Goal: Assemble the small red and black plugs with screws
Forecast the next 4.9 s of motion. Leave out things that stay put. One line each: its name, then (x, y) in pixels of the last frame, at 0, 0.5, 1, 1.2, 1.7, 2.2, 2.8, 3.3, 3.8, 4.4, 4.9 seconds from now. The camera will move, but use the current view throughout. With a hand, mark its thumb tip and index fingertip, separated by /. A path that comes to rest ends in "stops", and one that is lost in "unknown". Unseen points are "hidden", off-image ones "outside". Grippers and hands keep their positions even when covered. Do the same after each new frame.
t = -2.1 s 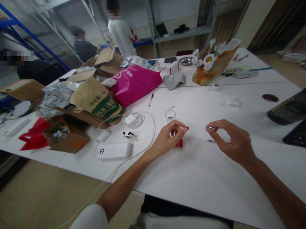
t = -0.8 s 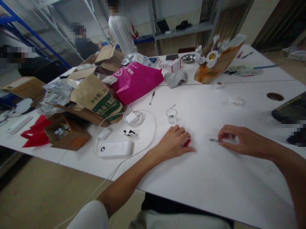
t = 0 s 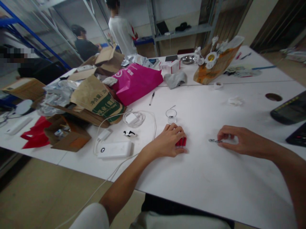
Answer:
black banana plug: hidden hidden hidden hidden (186, 113) (198, 138) (194, 135) (194, 133) (193, 135) (196, 134) (196, 135)
left hand: (189, 154)/(186, 140) (189, 149)/(185, 135) (173, 116)/(170, 116) (171, 118)/(168, 115) (178, 113)/(179, 111) (200, 143)/(198, 137) (198, 139)/(195, 135) (195, 136)/(196, 133) (191, 132)/(189, 141) (195, 137)/(196, 139) (195, 139)/(196, 139)
right hand: (218, 143)/(220, 142) (218, 133)/(221, 132) (219, 132)/(217, 131) (219, 131)/(218, 132) (221, 127)/(217, 125) (196, 145)/(194, 141) (191, 144)/(192, 144) (201, 130)/(197, 142) (197, 136)/(196, 140) (199, 137)/(195, 133) (201, 135)/(199, 133)

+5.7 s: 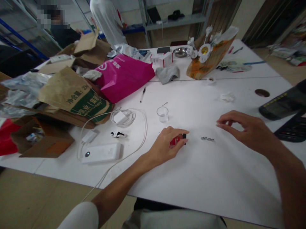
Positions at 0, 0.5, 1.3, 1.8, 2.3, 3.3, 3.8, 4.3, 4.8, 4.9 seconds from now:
black banana plug: (166, 142) (166, 142) (166, 142) (166, 142) (166, 142) (166, 142) (166, 141) (173, 142) (171, 142) (170, 142)
black banana plug: (184, 136) (183, 139) (181, 142) stops
small silver screw: (218, 122) (216, 140) (211, 139) stops
left hand: (188, 140)/(190, 134) (186, 143)/(186, 137) (188, 153)/(186, 138) (186, 153)/(184, 138) (164, 118)/(164, 120) (170, 157)/(169, 137) (171, 151)/(168, 138) (178, 155)/(174, 139) (177, 155)/(172, 140) (176, 155)/(171, 140)
right hand: (218, 127)/(220, 124) (216, 140)/(217, 139) (212, 142)/(211, 139) (213, 141)/(212, 135) (240, 118)/(243, 115) (240, 118)/(245, 119) stops

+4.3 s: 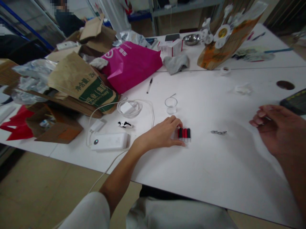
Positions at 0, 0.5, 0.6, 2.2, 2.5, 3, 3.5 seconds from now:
black banana plug: (182, 134) (179, 133) (178, 133) (174, 135) (174, 135) (174, 133) (182, 134)
left hand: (187, 146)/(183, 131) (186, 147)/(180, 131) (185, 147)/(179, 131) (185, 124)/(178, 127) (190, 125)/(182, 128) (178, 144)/(175, 130) (186, 145)/(183, 130)

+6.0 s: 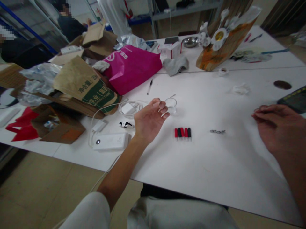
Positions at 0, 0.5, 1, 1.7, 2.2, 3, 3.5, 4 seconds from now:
left hand: (160, 104)/(158, 106) (147, 97)/(144, 109) (184, 121)/(176, 122) (192, 147)/(186, 129) (191, 145)/(186, 129) (192, 145)/(186, 129) (195, 147)/(191, 126) (194, 145)/(190, 127)
right hand: (255, 116)/(267, 111) (269, 107)/(276, 110) (270, 105)/(273, 112) (270, 105)/(274, 113) (268, 106)/(274, 113) (267, 106)/(272, 114) stops

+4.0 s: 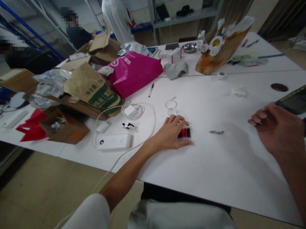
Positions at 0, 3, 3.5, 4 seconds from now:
left hand: (193, 145)/(190, 127) (185, 137)/(181, 127) (189, 148)/(186, 128) (190, 147)/(186, 128)

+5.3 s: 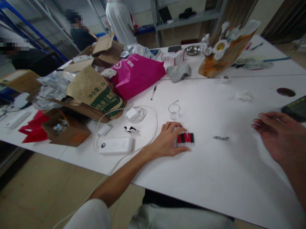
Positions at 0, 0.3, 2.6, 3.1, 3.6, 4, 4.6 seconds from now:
left hand: (191, 153)/(188, 132) (187, 153)/(186, 131) (198, 151)/(191, 130) (178, 126)/(177, 126) (174, 125)/(176, 126) (173, 127)/(177, 128) (183, 140)/(178, 134)
right hand: (259, 120)/(267, 117) (259, 120)/(267, 117) (256, 120)/(263, 117) (260, 119)/(268, 116) (256, 122)/(267, 117) (254, 124)/(265, 118) (256, 119)/(265, 116)

